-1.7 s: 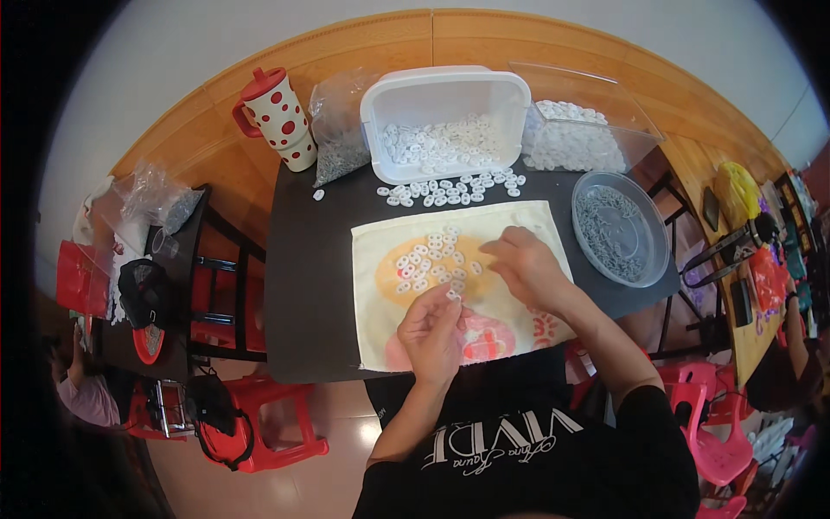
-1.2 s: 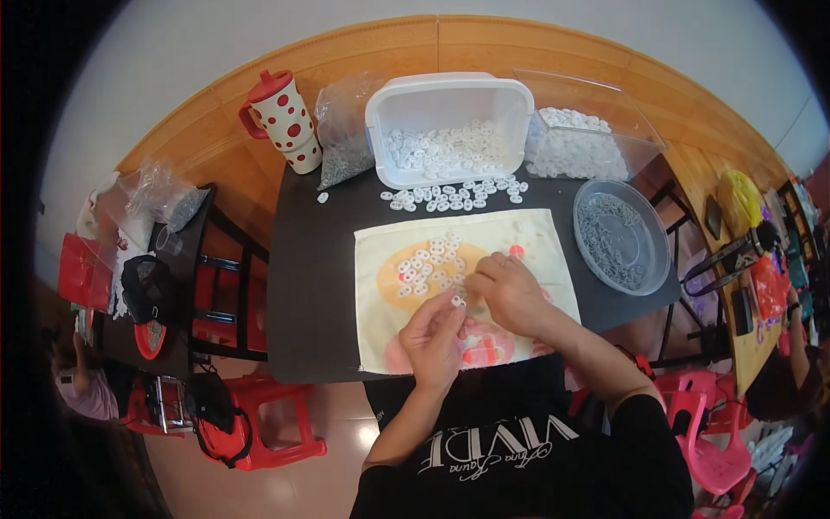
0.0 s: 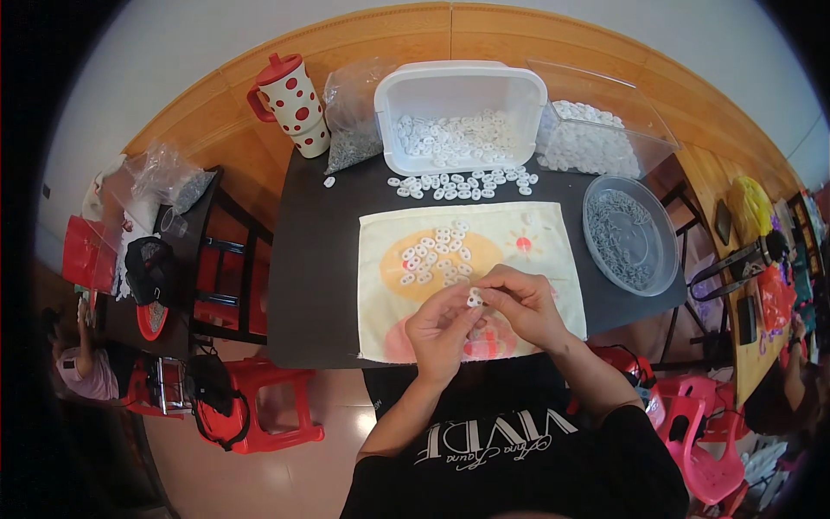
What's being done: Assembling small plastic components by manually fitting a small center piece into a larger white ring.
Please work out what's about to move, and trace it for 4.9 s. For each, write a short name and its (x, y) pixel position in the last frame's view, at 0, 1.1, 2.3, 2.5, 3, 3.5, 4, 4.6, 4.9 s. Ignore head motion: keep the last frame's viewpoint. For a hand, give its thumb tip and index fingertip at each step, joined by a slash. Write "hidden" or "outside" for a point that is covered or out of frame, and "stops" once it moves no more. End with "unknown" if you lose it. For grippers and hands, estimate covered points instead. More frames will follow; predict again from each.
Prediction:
white oval plastic base piece: (473, 302) (488, 310) hidden hidden hidden (597, 93) hidden hidden hidden
white oval plastic cap piece: (476, 295) (488, 307) hidden hidden hidden (597, 93) hidden hidden hidden
left hand: (474, 309)/(468, 287) (479, 314)/(480, 289) (470, 328)/(484, 315) (473, 330)/(483, 318) (475, 317)/(485, 294) (487, 315)/(489, 296) stops
right hand: (484, 297)/(475, 289) (501, 311)/(488, 302) (504, 336)/(493, 327) (503, 339)/(493, 328) (505, 317)/(494, 306) (612, 98)/(611, 96) (486, 171)/(479, 158) (451, 145)/(442, 134) (457, 137)/(453, 131)

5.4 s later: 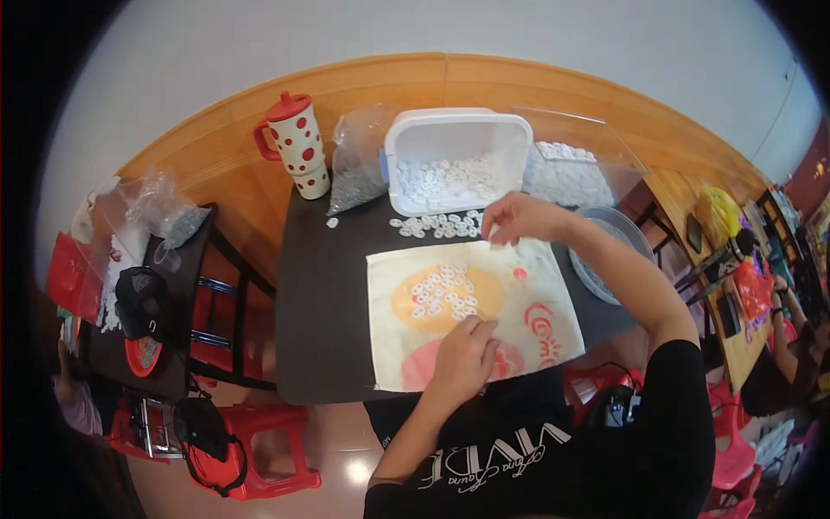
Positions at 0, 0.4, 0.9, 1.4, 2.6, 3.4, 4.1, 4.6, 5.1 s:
white oval plastic base piece: hidden hidden hidden (498, 318) (487, 334) (492, 331) (496, 328) (493, 335) (492, 339)
right hand: (492, 242)/(486, 237) (511, 270)/(500, 265) (504, 287)/(502, 280) (511, 321)/(511, 314) (607, 252)/(600, 249) (612, 256)/(610, 254) (508, 323)/(506, 320) (504, 330)/(505, 327) (498, 338)/(501, 337)

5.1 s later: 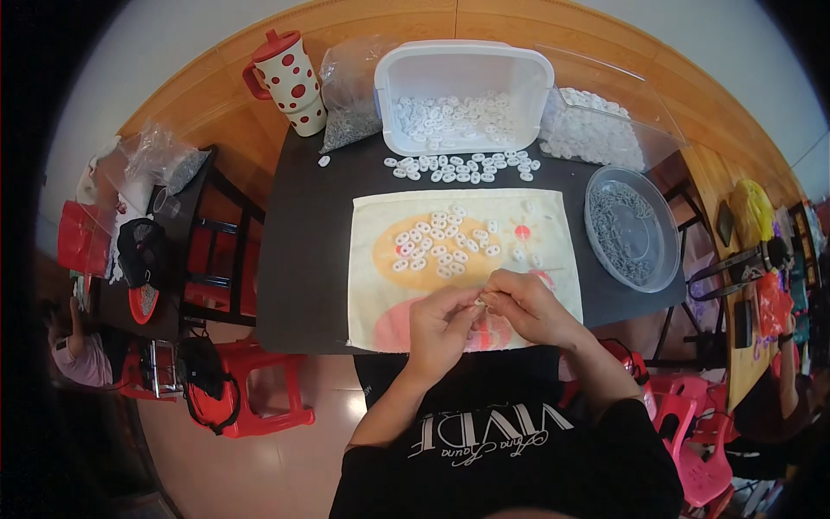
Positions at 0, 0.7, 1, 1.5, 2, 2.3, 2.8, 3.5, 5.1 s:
white oval plastic base piece: (479, 302) (489, 290) (477, 288) (482, 290) (497, 300) stops
white oval plastic cap piece: (517, 254) (517, 254) (516, 259) (512, 268) (509, 278) (500, 284) (495, 285) (490, 291) (492, 294)
left hand: (476, 306)/(481, 291) (474, 302)/(481, 289) (472, 291)/(478, 280) (475, 291)/(479, 279) (488, 300)/(493, 276) (488, 304)/(489, 271) (488, 305)/(489, 274) stops
right hand: (486, 302)/(490, 301) (505, 296)/(506, 278) (536, 256)/(532, 245) (535, 276)/(524, 264) (519, 278)/(515, 275) (509, 282)/(508, 277) (506, 284)/(502, 280) (504, 295)/(499, 287) (503, 292)/(491, 285)

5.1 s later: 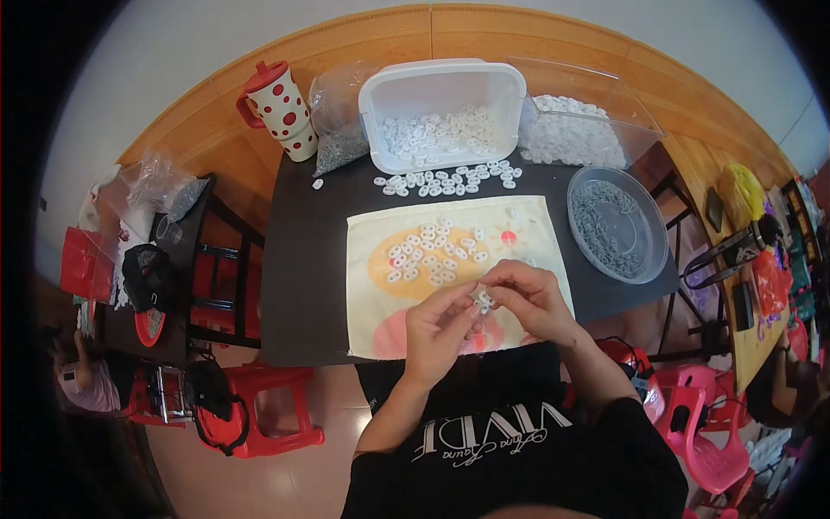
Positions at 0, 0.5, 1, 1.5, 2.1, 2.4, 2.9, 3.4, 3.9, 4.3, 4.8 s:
white oval plastic base piece: (482, 305) (481, 307) (480, 304) hidden hidden hidden (595, 88) hidden hidden hidden hidden
white oval plastic cap piece: (481, 296) (481, 301) (480, 303) hidden hidden hidden (595, 88) hidden hidden hidden hidden
white oval plastic base piece: (530, 263) (530, 263) (530, 263) (530, 263) (530, 263) (530, 263) (530, 263) (530, 263) (530, 263) (530, 263) (511, 282)
left hand: (474, 310)/(474, 282) (475, 312)/(477, 285) (473, 313)/(479, 285) (457, 318)/(468, 302) (458, 327)/(467, 315) (460, 329)/(467, 319) (467, 315)/(472, 305) (471, 317)/(473, 304) (473, 318)/(474, 306) (467, 307)/(467, 295) (493, 300)/(498, 277)
right hand: (492, 294)/(480, 288) (490, 301)/(481, 296) (491, 308)/(481, 298) (489, 323)/(479, 314) (487, 330)/(479, 318) (487, 334)/(480, 324) (603, 102)/(601, 98) (524, 215)/(517, 207) (511, 277)/(513, 270) (540, 233)/(535, 228) (540, 259)/(534, 257)

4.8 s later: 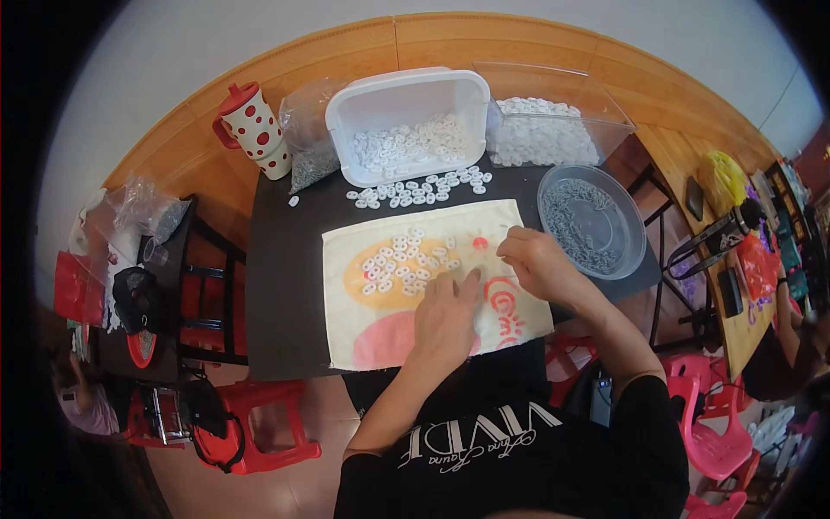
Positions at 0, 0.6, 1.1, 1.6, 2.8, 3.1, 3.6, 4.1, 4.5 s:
white oval plastic base piece: (484, 288) (460, 310) (445, 309) hidden (454, 308) stops
left hand: (469, 305)/(472, 283) (459, 311)/(454, 304) (453, 315)/(445, 300) (455, 306)/(461, 292) (450, 317)/(451, 300) (455, 317)/(448, 287) stops
right hand: (514, 262)/(508, 261) (464, 262)/(465, 257) (458, 263)/(460, 255) (500, 307)/(499, 301) (487, 268)/(484, 265) (467, 303)/(460, 298) (466, 303)/(462, 297) (463, 305)/(459, 300) (471, 301)/(462, 291)

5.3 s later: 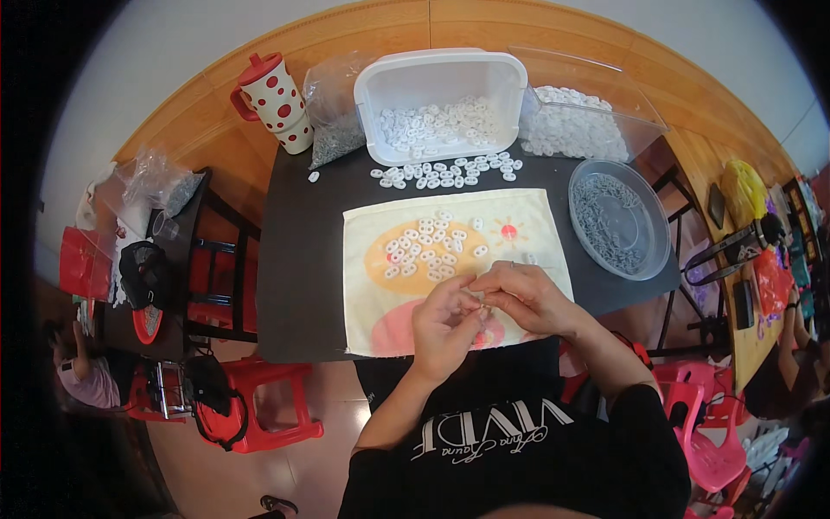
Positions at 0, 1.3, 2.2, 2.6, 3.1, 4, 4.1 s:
white oval plastic base piece: (485, 310) (465, 298) (482, 297) (478, 298) (478, 297) (491, 300) (492, 302)
white oval plastic cap piece: hidden hidden (483, 278) (478, 282) (478, 282) (491, 299) (492, 301)
left hand: (481, 310)/(471, 275) (459, 302)/(458, 280) (475, 303)/(474, 274) (474, 304)/(474, 275) (474, 304)/(472, 275) (480, 310)/(488, 295) (481, 313)/(489, 297)
right hand: (491, 303)/(473, 287) (510, 269)/(493, 265) (492, 280)/(488, 277) (488, 285)/(485, 280) (489, 285)/(485, 280) (506, 307)/(500, 302) (507, 315)/(499, 308)

